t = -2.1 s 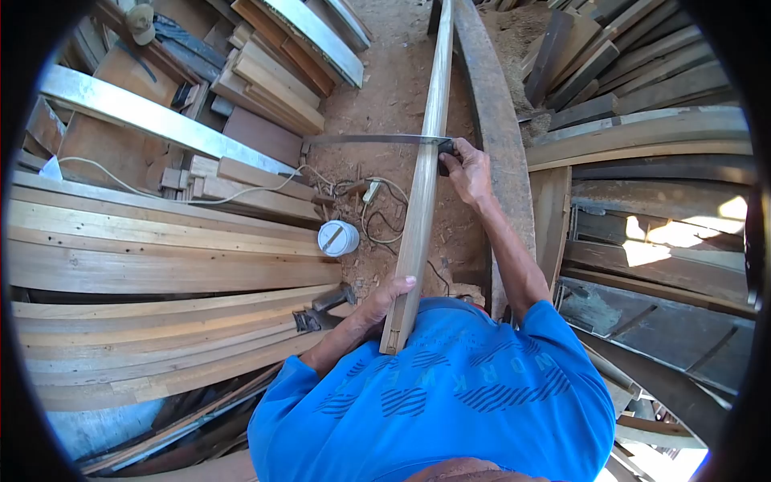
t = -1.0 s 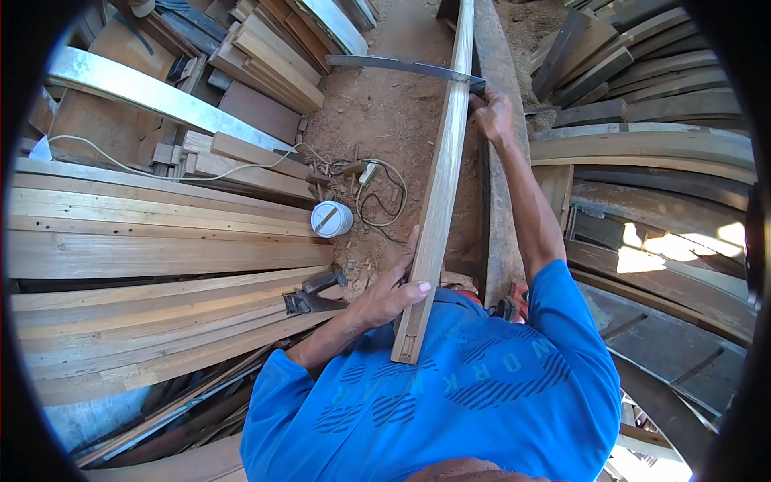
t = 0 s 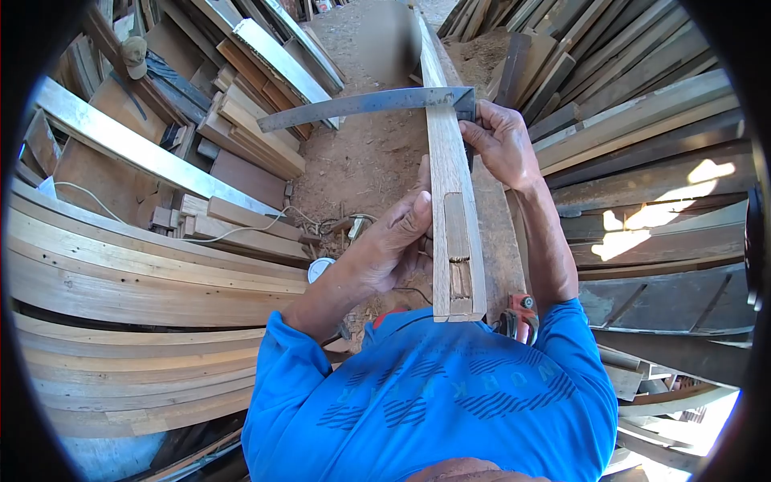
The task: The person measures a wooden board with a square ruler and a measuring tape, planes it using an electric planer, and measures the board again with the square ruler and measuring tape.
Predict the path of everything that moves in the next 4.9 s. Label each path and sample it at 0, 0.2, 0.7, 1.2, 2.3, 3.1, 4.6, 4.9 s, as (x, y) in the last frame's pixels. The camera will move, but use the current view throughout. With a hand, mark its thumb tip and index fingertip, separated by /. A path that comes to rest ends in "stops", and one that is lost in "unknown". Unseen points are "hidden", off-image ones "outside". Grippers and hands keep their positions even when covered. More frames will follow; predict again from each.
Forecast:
long wooden board: (447, 157) (444, 155) (431, 158) (425, 149) (444, 168) (463, 160) (533, 188) (489, 162)
metal square ruler: (392, 100) (390, 101) (436, 49) (393, 89) (500, 234) stops
yellow and black measuring tape: hidden hidden hidden hidden (626, 395) (626, 395) (605, 430) (615, 369)
left hand: (414, 196)/(452, 200) (407, 192)/(454, 201) (391, 184)/(452, 190) (411, 245)/(441, 247) (401, 242)/(460, 252) (430, 246)/(480, 257) (502, 263)/(533, 269) (456, 245)/(504, 253)
right hand: (457, 125)/(457, 124) (456, 128)/(458, 127) (482, 85)/(482, 80) (434, 93)/(436, 89) (502, 253)/(498, 257) (525, 275)/(519, 277) (594, 425)/(597, 435) (603, 384)/(595, 377)

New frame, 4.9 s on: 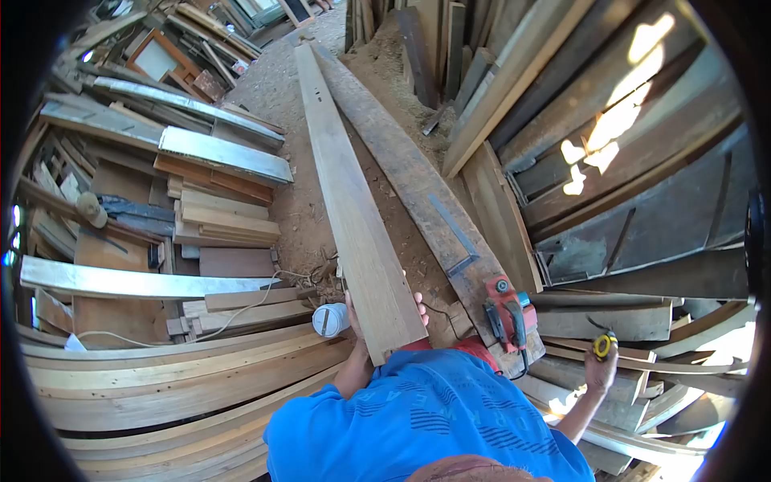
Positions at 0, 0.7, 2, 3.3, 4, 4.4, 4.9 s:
long wooden board: (347, 196) (307, 215) (316, 232) (318, 222) (307, 195) (296, 189) (318, 199)
yellow and black measuring tape: (604, 346) (297, 260) (333, 242) (356, 242) (400, 247) (315, 229) (348, 168)
left hand: (348, 291)/(403, 276) (311, 283)/(317, 273) (305, 273)/(305, 276) (305, 264)/(306, 264) (305, 277)/(322, 267) (326, 237)/(331, 235) (294, 195)/(292, 197)
right hand: (617, 345)/(606, 338) (384, 248)/(380, 236) (378, 252)/(390, 229) (381, 251)/(390, 233) (415, 239)/(414, 245) (319, 243)/(331, 221) (357, 181)/(346, 166)

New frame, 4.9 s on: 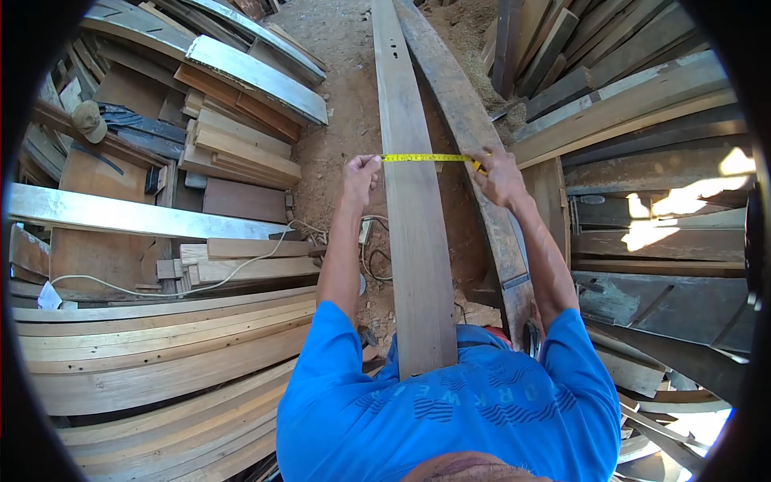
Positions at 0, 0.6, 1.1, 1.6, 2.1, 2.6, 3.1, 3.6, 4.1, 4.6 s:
long wooden board: (411, 175) (412, 183) (410, 185) (423, 181) (420, 192) (401, 187) (393, 195) (391, 227) (388, 244) (386, 242)
metal square ruler: (519, 247) (519, 247) (519, 247) (519, 247) (519, 247) (539, 242) (539, 217) (362, 148) (335, 155) (332, 153)
yellow and black measuring tape: (481, 161) (486, 154) (494, 183) (521, 291) (522, 298) stops
left hand: (381, 160)/(377, 161) (382, 151)/(378, 152) (382, 176)/(395, 176) (396, 278)/(454, 274) (394, 293)/(427, 279) (390, 342)/(404, 331) (387, 365)/(397, 345) (385, 434)/(387, 393) (376, 429)/(382, 392) (371, 427)/(377, 388)
right hand: (477, 176)/(469, 152) (482, 166)/(475, 146) (489, 190)/(496, 168) (516, 302)/(527, 286) (526, 284)/(536, 277) (522, 273)/(531, 271) (514, 219)/(519, 219) (408, 141)/(413, 130) (399, 143)/(397, 140) (398, 147)/(394, 139)

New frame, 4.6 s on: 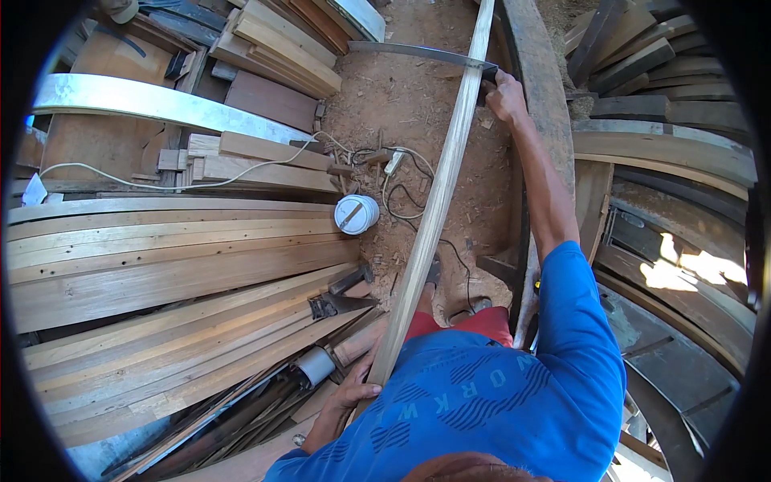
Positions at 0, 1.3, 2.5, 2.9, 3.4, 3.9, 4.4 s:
long wooden board: (446, 181) (515, 257) hidden hidden hidden hidden hidden
metal square ruler: (436, 54) (560, 201) stops
left hand: (375, 393)/(385, 344) (365, 342)/(494, 349) unknown
right hand: (486, 84)/(483, 75) (551, 201)/(564, 179) unknown

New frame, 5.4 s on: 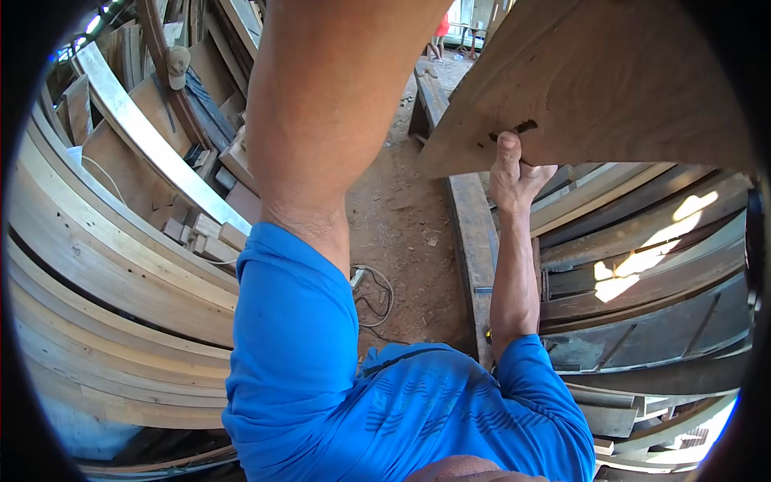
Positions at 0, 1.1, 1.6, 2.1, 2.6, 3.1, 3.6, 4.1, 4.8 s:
long wooden board: (566, 96) (421, 189) (417, 215) (419, 204) (411, 238) (395, 258) (402, 259) (403, 255) (403, 252)
yellow and black measuring tape: (489, 335) (489, 335) (489, 335) (489, 335) (489, 335) (489, 335) (489, 335) (493, 329) (389, 317)
left hand: (401, 166)/(413, 118) (363, 367)/(353, 354) (363, 368)/(351, 357) (376, 327)/(364, 316) (378, 355)/(370, 343) (358, 353)/(364, 343) (368, 335)/(357, 310) (366, 332)/(359, 303) (373, 331)/(374, 334)
right hand: (501, 134)/(510, 130) (430, 190)/(421, 195) (424, 210)/(419, 222) (441, 165)/(437, 176) (429, 204)/(420, 214) (411, 219)/(404, 227) (477, 287)/(492, 283) (491, 342)/(501, 320) (389, 321)/(382, 291)

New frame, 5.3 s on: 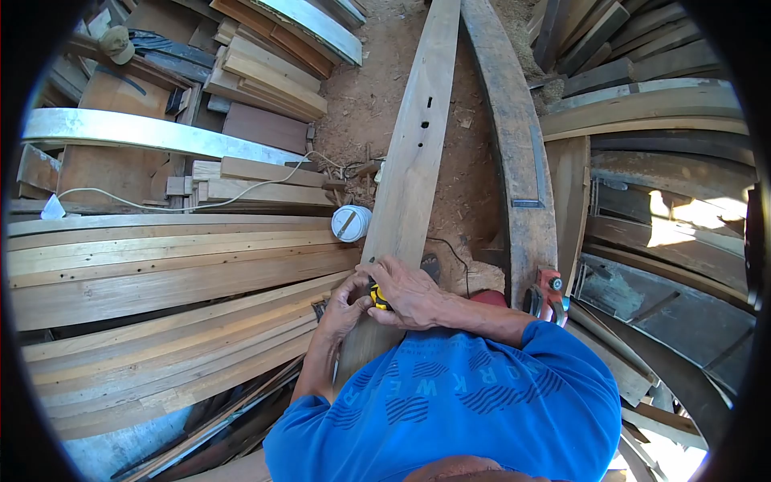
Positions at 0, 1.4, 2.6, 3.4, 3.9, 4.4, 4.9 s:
long wooden board: (407, 181) (402, 179) (412, 164) (424, 156) (425, 185) (437, 202) (447, 204)
yellow and black measuring tape: (378, 296) (477, 115) (526, 222) (533, 241) stops
left hand: (372, 299)/(369, 287) (370, 284)/(354, 253) (377, 287)/(361, 255) (360, 312)/(370, 287) (392, 331)/(395, 310) (434, 229)/(438, 225) (420, 263)/(430, 272)
right hand: (375, 311)/(366, 270) (476, 123)/(475, 110) (520, 221)/(535, 203) (427, 198)/(398, 207) (439, 158)/(427, 171) (419, 289)/(436, 264) (426, 279)/(445, 267)

